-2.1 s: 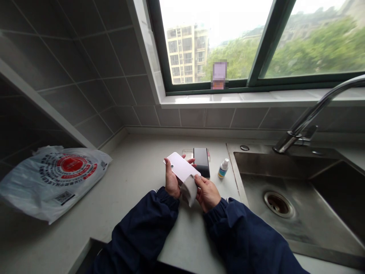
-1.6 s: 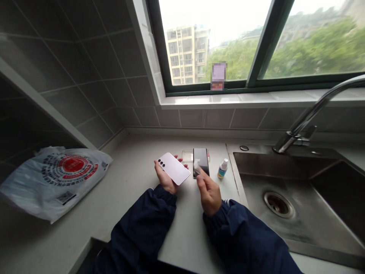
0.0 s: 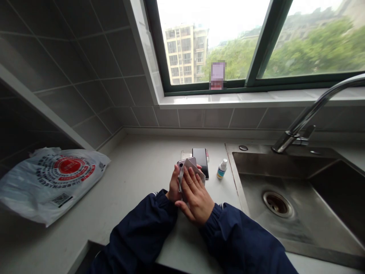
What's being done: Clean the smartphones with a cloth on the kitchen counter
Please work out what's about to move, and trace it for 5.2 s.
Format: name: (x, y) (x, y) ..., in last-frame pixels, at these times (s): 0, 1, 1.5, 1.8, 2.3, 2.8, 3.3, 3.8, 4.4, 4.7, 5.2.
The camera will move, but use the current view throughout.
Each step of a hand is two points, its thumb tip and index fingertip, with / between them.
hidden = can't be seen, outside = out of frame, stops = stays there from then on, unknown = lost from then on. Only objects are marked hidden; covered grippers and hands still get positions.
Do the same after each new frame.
pale pink smartphone: (186, 170) (173, 168) (185, 170) (187, 175) (182, 169) (174, 167) (181, 170) (188, 174) (184, 170) (181, 169) (181, 169)
light gray cleaning cloth: (190, 171) (186, 177) (193, 168) (195, 164) (187, 170) (182, 176) (186, 175) (194, 166) (188, 170) (187, 174) (186, 175)
left hand: (176, 164)/(195, 165) (160, 159)/(180, 156) (176, 161)/(196, 162) (181, 164)/(198, 161) (172, 160)/(193, 162) (161, 159)/(180, 157) (170, 160)/(190, 161) (181, 163)/(201, 167) (173, 160)/(193, 163) (170, 160)/(190, 161) (170, 159)/(189, 161)
right hand: (176, 202)/(181, 175) (178, 199)/(177, 179) (179, 195)/(185, 171) (182, 190)/(189, 168) (178, 198)/(179, 176) (177, 203)/(175, 182) (175, 204)/(177, 179) (180, 195)/(186, 170) (179, 198)/(179, 175) (180, 198)/(177, 179) (185, 195)/(176, 183)

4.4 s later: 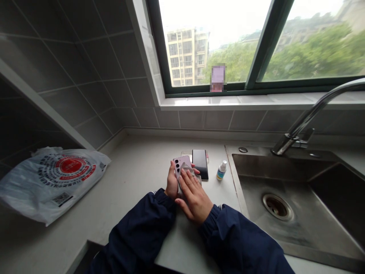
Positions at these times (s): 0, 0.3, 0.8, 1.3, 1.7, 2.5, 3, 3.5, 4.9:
pale pink smartphone: (184, 170) (181, 170) (181, 170) (182, 171) (183, 173) (186, 181) (187, 179) (172, 168) (176, 171)
light gray cleaning cloth: (188, 171) (186, 175) (186, 176) (186, 175) (187, 176) (191, 169) (194, 167) (181, 179) (185, 178)
left hand: (173, 161)/(193, 164) (170, 161)/(190, 162) (170, 160)/(189, 163) (173, 161)/(192, 164) (173, 162)/(192, 167) (179, 164)/(197, 165) (181, 165)/(198, 163) (159, 160)/(178, 158) (163, 162)/(182, 161)
right hand: (178, 198)/(179, 176) (179, 199)/(177, 180) (185, 196)/(176, 183) (190, 190)/(182, 185) (184, 191)/(182, 187) (190, 185)/(185, 179) (184, 190)/(189, 168) (181, 201)/(175, 184) (187, 194)/(179, 181)

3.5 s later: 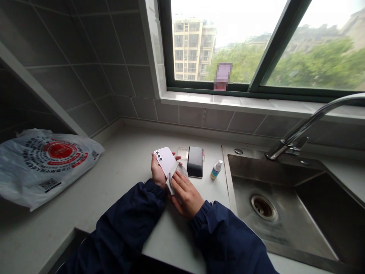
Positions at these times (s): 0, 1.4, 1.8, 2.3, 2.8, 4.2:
pale pink smartphone: (168, 163) (171, 166) (175, 165) (181, 160) (180, 161) (171, 159)
light gray cleaning cloth: (176, 174) (180, 174) (184, 179) (189, 184) (184, 189) (184, 171)
left hand: (155, 154)/(175, 153) (159, 156)/(178, 156) (162, 153)/(178, 156) (168, 153)/(178, 155) (166, 154)/(181, 148) (162, 154)/(176, 150)
right hand: (174, 196)/(169, 178) (181, 190)/(174, 177) (184, 184)/(180, 170) (192, 174)/(192, 167) (188, 174)/(185, 171) (181, 182)/(179, 170)

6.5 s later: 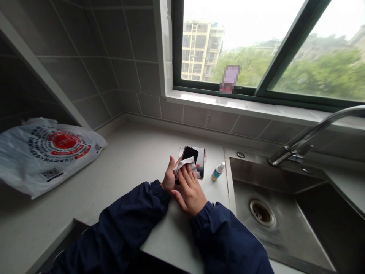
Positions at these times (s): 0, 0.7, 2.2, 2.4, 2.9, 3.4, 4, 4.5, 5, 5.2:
pale pink smartphone: (188, 160) (178, 160) (183, 160) (182, 159) (189, 159) (193, 176) (190, 159) (182, 160) (176, 159) (176, 159)
light gray cleaning cloth: (186, 165) (180, 173) (186, 168) (182, 168) (189, 165) (204, 160) (187, 165) (180, 171) (170, 190) (169, 190)
left hand: (172, 156)/(190, 154) (162, 153)/(184, 152) (167, 155)/(188, 153) (167, 155)/(186, 153) (173, 156)/(194, 157) (184, 167)/(202, 162) (172, 157)/(194, 156) (165, 152)/(187, 153) (170, 149)/(180, 152) (173, 151)/(180, 154)
right hand: (173, 190)/(177, 170) (175, 192)/(171, 175) (172, 192)/(180, 169) (169, 196)/(174, 172) (174, 188)/(182, 167) (189, 179)/(203, 161) (175, 188)/(176, 169) (180, 185)/(172, 179) (177, 193)/(169, 189) (176, 195)/(169, 190)

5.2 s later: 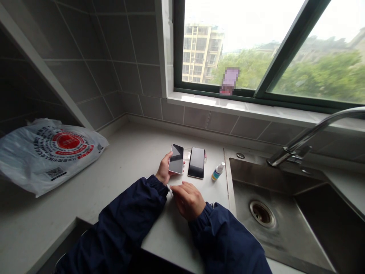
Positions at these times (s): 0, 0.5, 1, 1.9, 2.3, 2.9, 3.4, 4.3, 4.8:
pale pink smartphone: (176, 159) (178, 159) (178, 157) (182, 157) (182, 158) (180, 159) (181, 159) (183, 156) (183, 155)
light gray cleaning cloth: (170, 190) (169, 190) (169, 193) (169, 193) (168, 192) (168, 192) (168, 191) (168, 191) (193, 184)
left hand: (174, 152)/(181, 155) (176, 153)/(176, 150) (179, 154)/(172, 147) (186, 162)/(173, 144) (185, 173)/(179, 145) (184, 173)/(176, 146) (185, 173)/(176, 146) (186, 168)/(176, 145) (186, 170)/(181, 148)
right hand: (177, 194)/(170, 189) (176, 194)/(169, 190) (176, 195)/(169, 191) (175, 195)/(168, 191) (175, 196)/(168, 191) (175, 196)/(168, 192) (175, 196)/(168, 192) (174, 196)/(167, 193) (190, 178)/(188, 170)

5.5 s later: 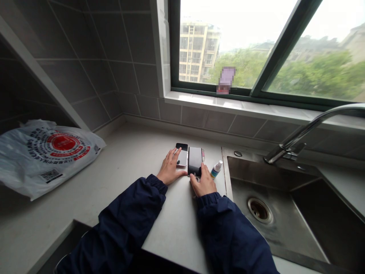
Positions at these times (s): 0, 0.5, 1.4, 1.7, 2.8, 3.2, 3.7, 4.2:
light gray cleaning cloth: (195, 186) (195, 185) (193, 183) (190, 186) (198, 168) (200, 161) (205, 162) (201, 161)
large black smartphone: (195, 161) (195, 163) (195, 159) (188, 161) (180, 166) (186, 172) stops
left hand: (186, 173)/(181, 149) (187, 173)/(181, 149) (182, 158)/(180, 146) (173, 151)/(182, 148) (174, 152)/(190, 155) (182, 158)/(198, 166) (186, 162)/(199, 170) (184, 161)/(197, 163)
right hand: (192, 175)/(200, 163) (197, 172)/(199, 164) (199, 169)/(196, 167) (192, 171)/(189, 169) (203, 168)/(205, 162) (200, 170)/(201, 161) (199, 171)/(201, 161) (198, 172)/(198, 161)

